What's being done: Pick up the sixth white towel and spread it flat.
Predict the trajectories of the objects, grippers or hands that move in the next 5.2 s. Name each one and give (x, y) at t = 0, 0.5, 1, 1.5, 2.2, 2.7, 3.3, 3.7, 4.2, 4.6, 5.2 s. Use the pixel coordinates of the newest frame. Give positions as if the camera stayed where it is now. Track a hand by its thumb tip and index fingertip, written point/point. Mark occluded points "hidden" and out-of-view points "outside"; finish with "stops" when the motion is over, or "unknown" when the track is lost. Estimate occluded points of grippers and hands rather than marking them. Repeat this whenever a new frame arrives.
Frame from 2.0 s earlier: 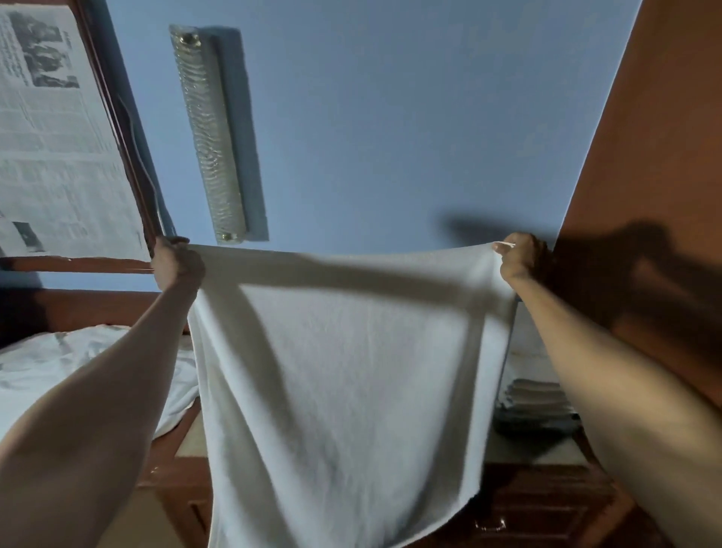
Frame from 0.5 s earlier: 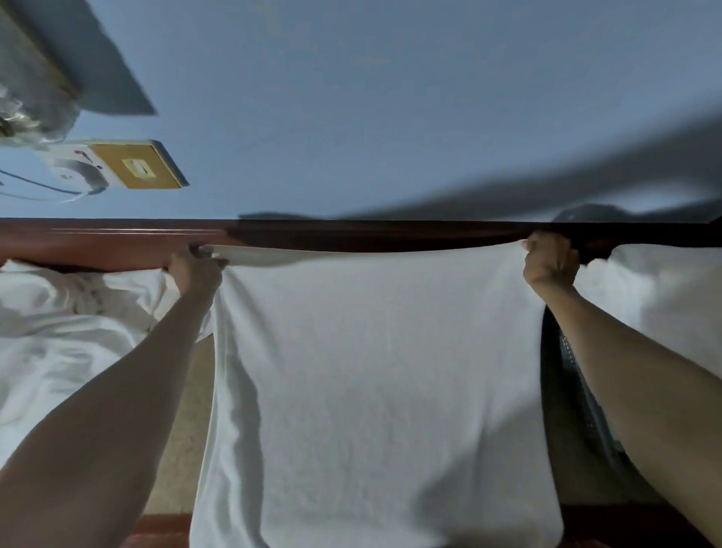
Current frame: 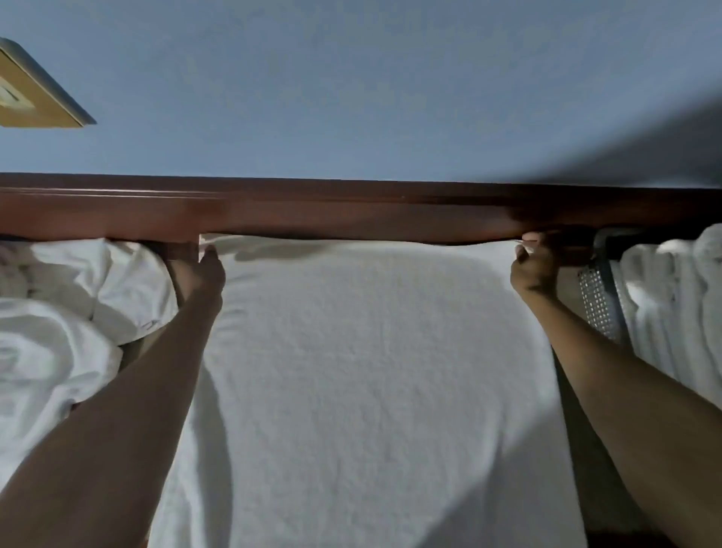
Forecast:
white towel with gold lettering: (375, 407) (380, 400) (383, 402) (373, 398) (374, 397) (378, 395) (385, 423) (370, 433) (359, 456) (353, 457) (353, 464)
left hand: (201, 250)/(199, 241) (376, 281)/(367, 253) (389, 288)/(372, 252) (348, 299)/(334, 266) (282, 308)/(259, 279) (245, 311)/(225, 280) (175, 477)/(168, 477) (153, 490)/(150, 483) outside (232, 543)/(220, 494) (216, 533)/(198, 485)
right hand: (520, 255)/(517, 252) (415, 292)/(417, 270) (492, 276)/(513, 255) (386, 280)/(395, 260) (356, 293)/(369, 269) (344, 318)/(354, 288) (329, 432)/(348, 391) (321, 465)/(341, 427) (306, 507)/(334, 464) stops

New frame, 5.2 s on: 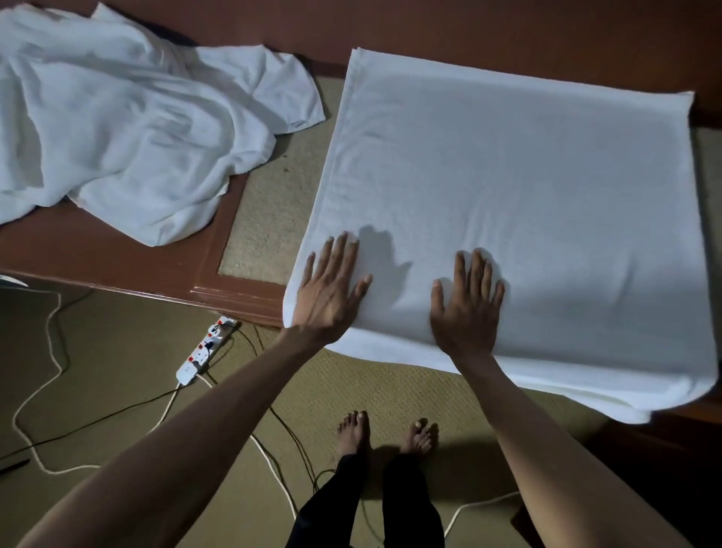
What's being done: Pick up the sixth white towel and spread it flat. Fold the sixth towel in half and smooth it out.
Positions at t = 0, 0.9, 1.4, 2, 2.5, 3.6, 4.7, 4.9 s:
white towel with gold lettering: (505, 229) (506, 233) (511, 245) (517, 248) (525, 249) (516, 243) (502, 230) (499, 245)
left hand: (365, 277)/(350, 239) (476, 287)/(464, 255) (660, 326)/(659, 291) (660, 344)/(661, 305) (657, 343)/(657, 307) (537, 302)/(527, 272) (320, 347)/(354, 343) (321, 347)/(361, 339)
right hand: (444, 284)/(468, 255) (616, 303)/(637, 278) (690, 408)/outside (644, 420)/(644, 418) (639, 461)/(641, 447) (610, 327)/(619, 308) (589, 381)/(550, 373) (607, 384)/(559, 366)

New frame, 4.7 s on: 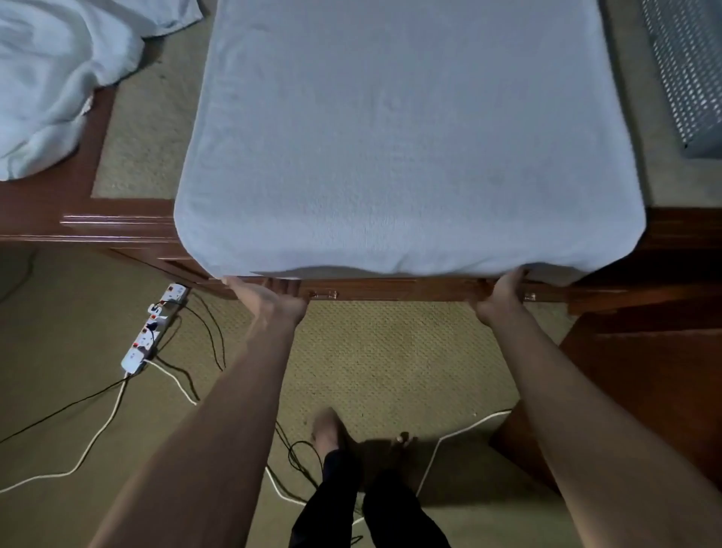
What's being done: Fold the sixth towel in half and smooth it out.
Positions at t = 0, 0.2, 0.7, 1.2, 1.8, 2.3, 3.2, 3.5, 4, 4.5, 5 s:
white towel with gold lettering: (408, 102) (407, 118) (411, 134) (436, 77) (417, 29) (402, 69) (401, 77) (403, 66) (389, 70) (405, 77) (406, 68)
left hand: (231, 267)/(277, 266) (232, 266)/(284, 260) (235, 302)/(244, 306) (172, 192)/(147, 197) (193, 11)/(184, 13) (253, 33)/(244, 46) (445, 99)/(439, 60) (444, 101)/(440, 62) (440, 105)/(437, 65) (426, 106)/(425, 67) (265, 87)/(250, 47)
right hand: (525, 260)/(491, 267) (542, 259)/(498, 258) (569, 296)/(548, 308) (704, 175)/outside outside/(674, 25) (579, 37)/(588, 44) (562, 95)/(577, 65) (527, 87)/(538, 62) (576, 111)/(591, 89) (464, 86)/(472, 64) (457, 82)/(470, 62)

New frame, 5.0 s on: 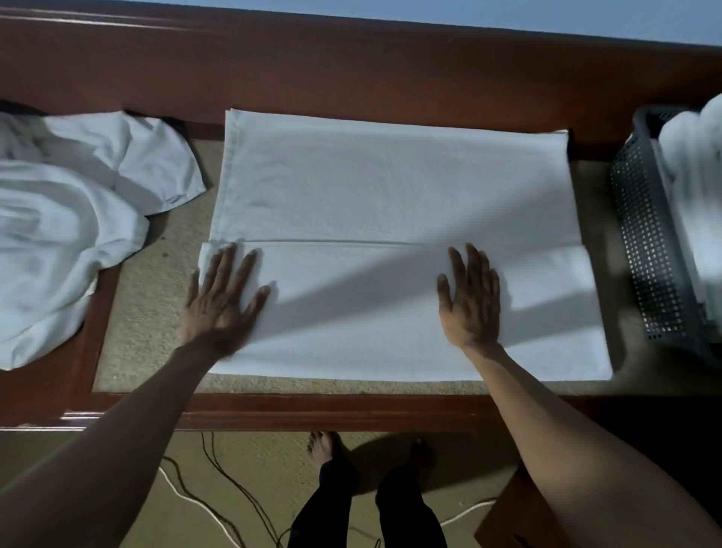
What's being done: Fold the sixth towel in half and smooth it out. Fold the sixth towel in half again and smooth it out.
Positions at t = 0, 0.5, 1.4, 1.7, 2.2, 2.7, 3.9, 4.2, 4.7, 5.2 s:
white towel with gold lettering: (397, 249) (399, 256) (403, 258) (405, 258) (408, 252) (404, 272) (401, 313) (401, 310) (394, 313) (386, 307)
left hand: (265, 286)/(252, 248) (298, 208)/(293, 183) (355, 151)/(351, 135) (351, 156)/(343, 139) (334, 142)/(325, 119) (281, 153)/(266, 148) (250, 380)/(239, 371) (258, 385)/(242, 375) (347, 310)/(335, 326) (489, 281)/(479, 247)
right hand: (444, 277)/(456, 251) (451, 219)/(462, 200) (444, 172)/(456, 140) (454, 159)/(463, 143) (485, 143)/(504, 131) (524, 171)/(553, 176) (534, 379)/(554, 381) (531, 389)/(552, 384) (569, 346)/(574, 352) (582, 260)/(589, 273)

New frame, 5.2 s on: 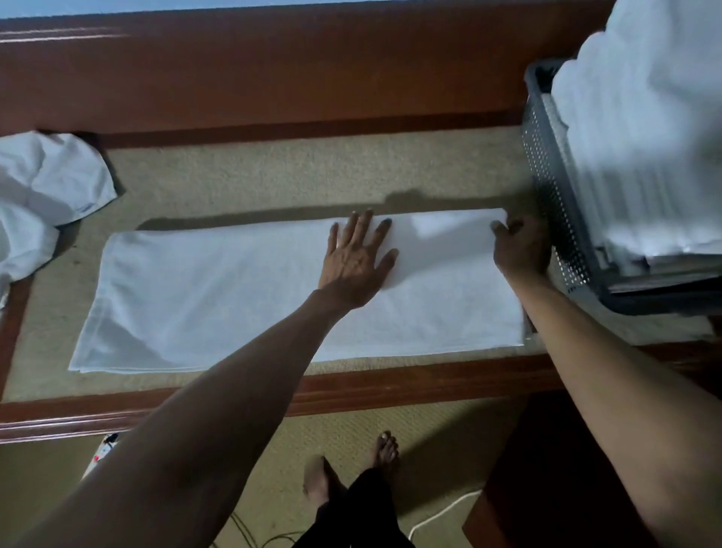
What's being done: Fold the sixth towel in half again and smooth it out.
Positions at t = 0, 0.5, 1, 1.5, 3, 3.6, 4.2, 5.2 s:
white towel with gold lettering: (307, 292) (306, 290) (308, 289) (305, 291) (306, 293) (315, 293) (326, 290) (416, 278)
left hand: (392, 251)/(384, 219) (393, 249)/(385, 214) (394, 248)/(385, 214) (395, 249)/(385, 216) (152, 270)/(119, 252) (141, 266)/(100, 254) (145, 248)/(116, 259) (449, 252)/(455, 233)
right hand: (490, 221)/(500, 233) (419, 241)/(432, 217) (447, 236)/(478, 214) (463, 254)/(489, 232) (290, 261)/(310, 233) (289, 261)/(311, 232) (316, 285)/(326, 246) (524, 237)/(488, 265)

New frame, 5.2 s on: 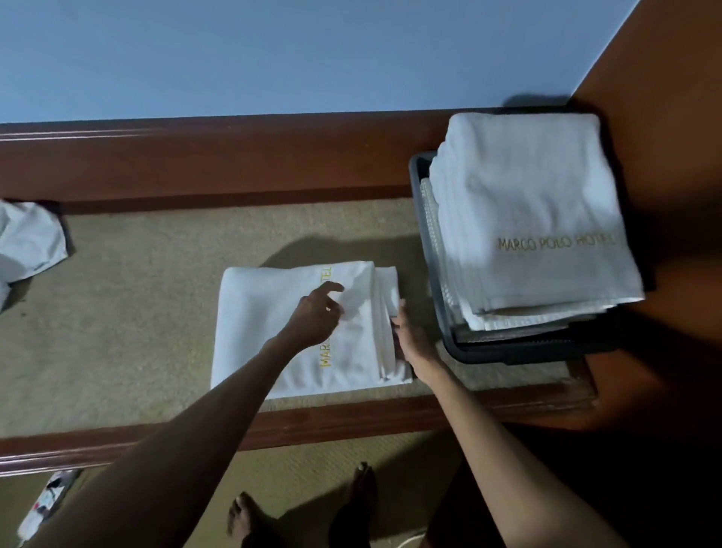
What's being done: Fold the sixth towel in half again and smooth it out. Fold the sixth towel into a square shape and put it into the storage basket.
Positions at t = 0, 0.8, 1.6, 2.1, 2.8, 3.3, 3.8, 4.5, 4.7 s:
white towel with gold lettering: (309, 330) (319, 333) (289, 325) (259, 278) (268, 281) (261, 281) (258, 281) (265, 284) (262, 275)
left hand: (334, 309)/(342, 293) (266, 315)/(241, 335) (225, 345)/(238, 325) (218, 208)/(213, 192) (259, 225)/(249, 200) (250, 288)/(238, 260) (213, 319)/(217, 298) (233, 241)/(235, 242) (234, 233)/(238, 226)
right hand: (396, 297)/(380, 317) (383, 335)/(408, 299) (272, 274)/(277, 250) (278, 223)/(285, 207) (276, 225)/(288, 201) (277, 287)/(290, 262) (301, 305)/(314, 279) (299, 236)/(313, 251) (300, 228)/(314, 235)

